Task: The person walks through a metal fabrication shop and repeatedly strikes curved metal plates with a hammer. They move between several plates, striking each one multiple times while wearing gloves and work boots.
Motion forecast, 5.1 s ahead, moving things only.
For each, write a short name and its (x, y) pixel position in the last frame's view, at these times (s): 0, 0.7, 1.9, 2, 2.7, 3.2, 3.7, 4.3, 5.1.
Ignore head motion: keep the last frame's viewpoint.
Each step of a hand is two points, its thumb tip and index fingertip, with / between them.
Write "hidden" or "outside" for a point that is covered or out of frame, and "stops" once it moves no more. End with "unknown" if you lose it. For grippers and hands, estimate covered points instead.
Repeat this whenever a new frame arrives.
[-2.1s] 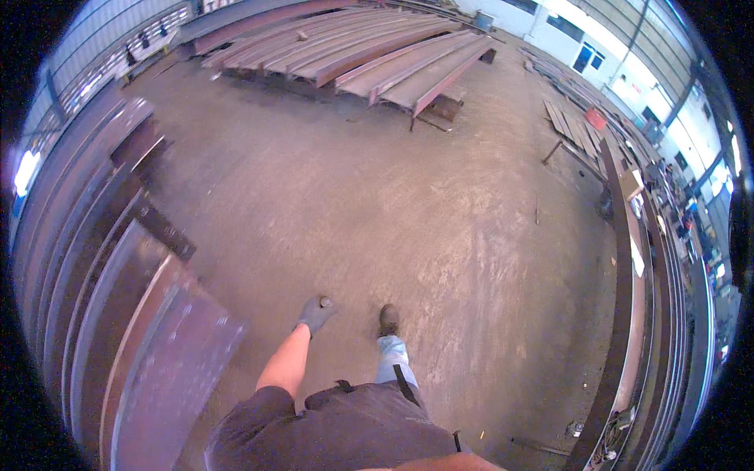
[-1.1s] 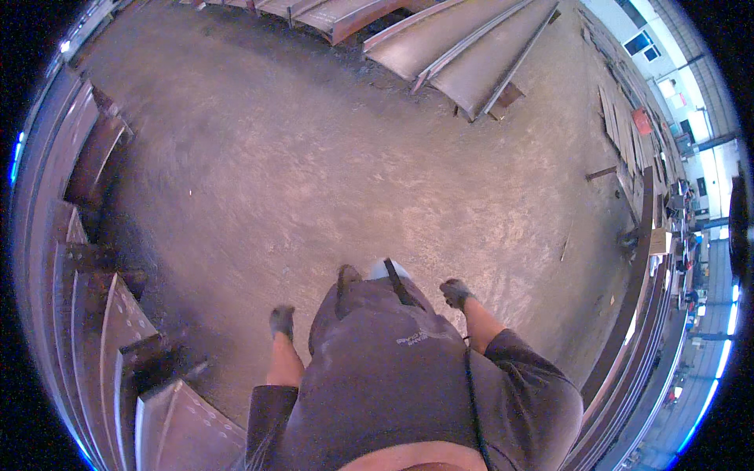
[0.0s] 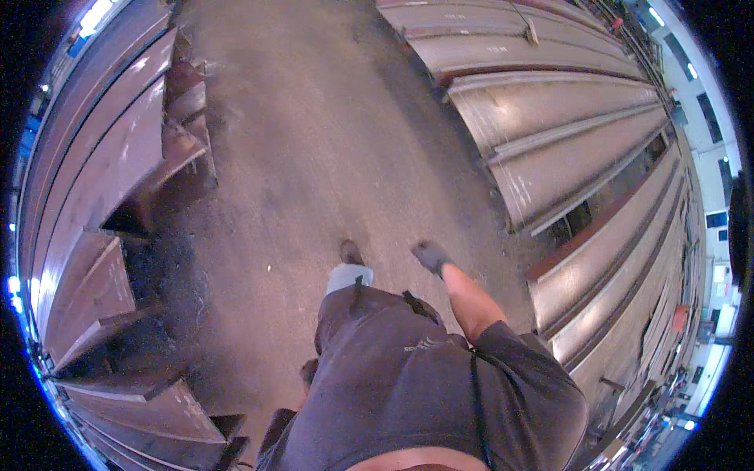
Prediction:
steel center punch: hidden (233, 153) hidden hidden hidden hidden hidden hidden outside
left hand: (323, 366)/(319, 365) (250, 145)/(243, 153) outside/(237, 4) (248, 10)/(244, 14) outside outside outside outside outside
right hand: (409, 249)/(413, 246) (382, 115)/(389, 121) (327, 20)/(328, 23) (336, 11)/(339, 13) outside outside outside outside outside

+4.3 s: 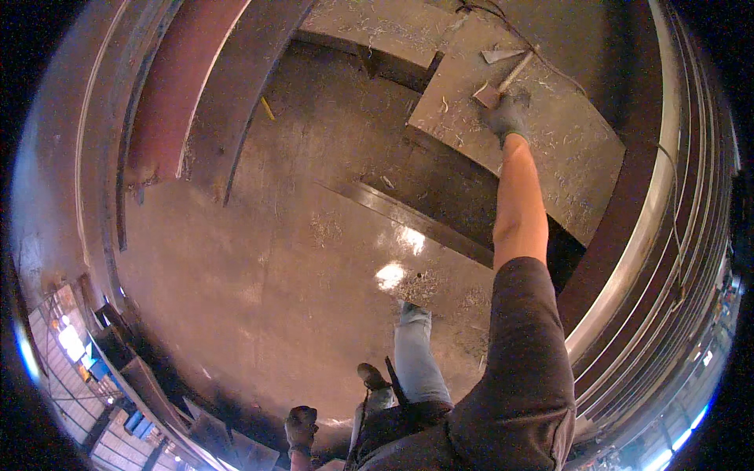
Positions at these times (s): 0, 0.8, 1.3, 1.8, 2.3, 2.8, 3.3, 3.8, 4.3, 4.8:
short-handled steel sledge hammer: (494, 91) (458, 160) (466, 346) (408, 428) (377, 446) (394, 453) (419, 459) (437, 444) (435, 441) (426, 433)
steel center punch: hidden (312, 420) (311, 396) outside (394, 465) (426, 467) (462, 450) (430, 452) (445, 441) (495, 423)
left hand: (314, 413)/(308, 410) (305, 401)/(308, 399) (304, 390)/(315, 383) outside/(407, 468) (403, 465)/(402, 463) (432, 465)/(429, 466) (464, 451)/(462, 450) (438, 450)/(437, 447) (450, 446)/(449, 435) (499, 426)/(501, 418)
right hand: (482, 102)/(505, 88) (477, 174)/(484, 158) (450, 352)/(454, 357) (393, 424)/(391, 425) (366, 442)/(365, 439) (383, 449)/(380, 448) (410, 458)/(406, 458) (427, 445)/(424, 444) (427, 441)/(424, 442) (418, 436)/(417, 437)

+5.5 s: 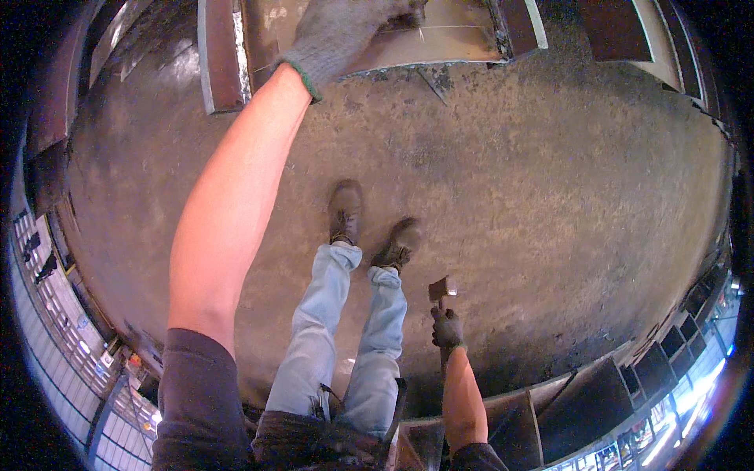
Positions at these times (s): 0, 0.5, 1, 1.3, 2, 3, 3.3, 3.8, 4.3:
short-handled steel sledge hammer: (443, 294) (436, 291) (440, 287) (440, 288) (437, 288) (437, 285) (442, 281) (696, 126) (521, 234)
steel center punch: (412, 14) (418, 11) (422, 9) (422, 9) hidden hidden hidden (428, 8) outside
left hand: outside outside outside outside outside (437, 2)/outside (448, 17)/outside (440, 33)/outside outside
right hand: (432, 307)/(438, 314) (428, 304)/(432, 311) (429, 301)/(432, 308) (429, 301)/(434, 308) (428, 300)/(431, 304) (427, 296)/(432, 302) (432, 294)/(435, 301) (557, 151)/(550, 127) (486, 253)/(490, 257)

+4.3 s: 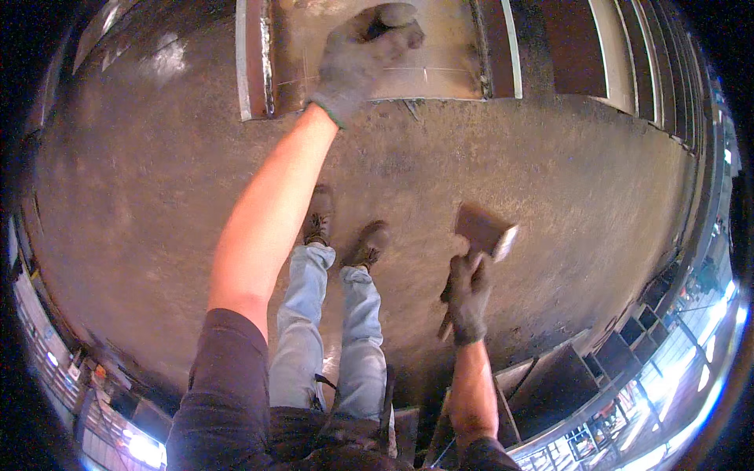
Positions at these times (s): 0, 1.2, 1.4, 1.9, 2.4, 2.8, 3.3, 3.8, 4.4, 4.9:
short-handled steel sledge hammer: (482, 240) (404, 318) (398, 317) (393, 324) (392, 321) (389, 321) (418, 273) (440, 102) (406, 341) (397, 308)
steel center punch: (401, 16) hidden hidden hidden hidden hidden (384, 48) (390, 55) (292, 35) (274, 70)
left hand: (411, 34)/(406, 17) (373, 41)/(372, 26) (375, 41)/(372, 25) (378, 43)/(371, 22) (375, 53)/(372, 27) (379, 53)/(374, 28) (385, 71)/(380, 38) (394, 75)/(390, 41) (313, 42)/(309, 32) (299, 67)/(295, 66)
right hand: (454, 256)/(457, 259) (394, 331)/(397, 338) (389, 330)/(392, 337) (386, 335)/(386, 341) (383, 334)/(386, 339) (380, 334)/(382, 340) (404, 295)/(407, 298) (434, 150)/(452, 140) (390, 354)/(392, 357) (391, 329)/(395, 335)

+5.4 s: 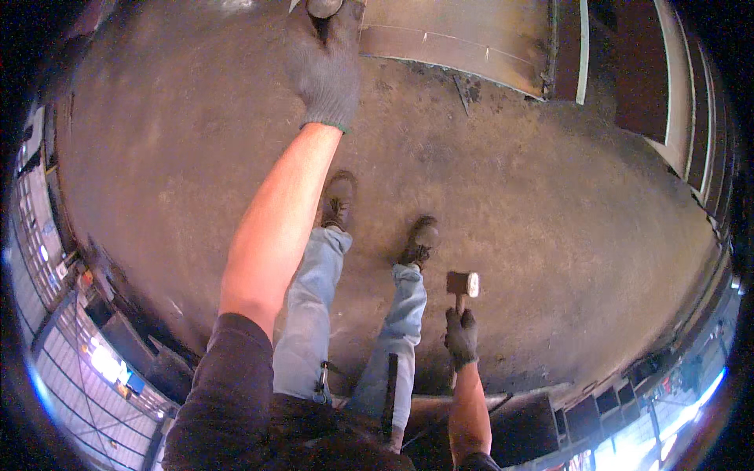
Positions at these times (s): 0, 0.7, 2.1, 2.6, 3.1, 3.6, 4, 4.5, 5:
short-handled steel sledge hammer: (462, 292) (469, 304) (464, 300) (550, 63) (492, 193) (469, 342) (470, 304) (498, 312) (501, 305)
steel center punch: (324, 7) hidden (331, 10) (346, 13) (349, 47) (345, 213) (361, 211) (597, 192) (673, 113)
left hand: (344, 14)/(322, 0) (337, 1)/outside (361, 9)/outside (366, 18)/outside (364, 53)/(334, 32) (358, 215)/(344, 195) (380, 221)/(367, 207) (610, 204)/(600, 179) (676, 132)/(671, 108)
right hand: (448, 311)/(452, 319) (461, 322)/(467, 326) (454, 320)/(460, 324) (494, 149)/(485, 141) (461, 224)/(470, 224) (457, 354)/(460, 360) (457, 324)/(461, 329) (481, 325)/(477, 330) (489, 315)/(478, 325)

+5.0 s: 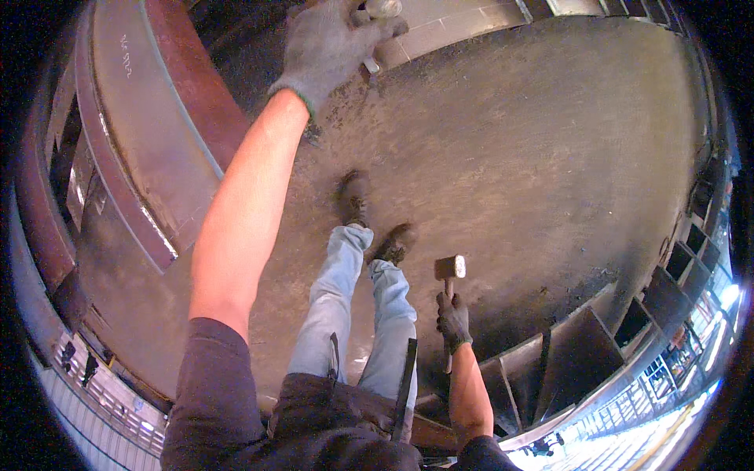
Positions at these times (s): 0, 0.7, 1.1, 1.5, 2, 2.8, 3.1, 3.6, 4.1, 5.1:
short-handled steel sledge hammer: (450, 276) (448, 249) (445, 253) (441, 252) (445, 253) (445, 251) (473, 182) (481, 63) (458, 273) (444, 272)
steel center punch: (377, 8) hidden hidden hidden hidden hidden (402, 14) (407, 22) hidden hidden
left hand: (397, 22)/(379, 3) (413, 22)/(381, 16) (417, 12)/(377, 13) (413, 21)/(376, 17) (412, 22)/(370, 9) (419, 32)/(387, 10) (411, 33)/(394, 8) (407, 33)/(392, 11) (389, 6)/outside (448, 1)/outside
right hand: (440, 293)/(441, 302) (440, 265)/(442, 271) (439, 269)/(441, 275) (434, 268)/(436, 274) (437, 269)/(439, 275) (439, 267)/(441, 274) (462, 211)/(466, 215) (463, 103)/(476, 108) (447, 287)/(450, 292) (435, 288)/(438, 294)

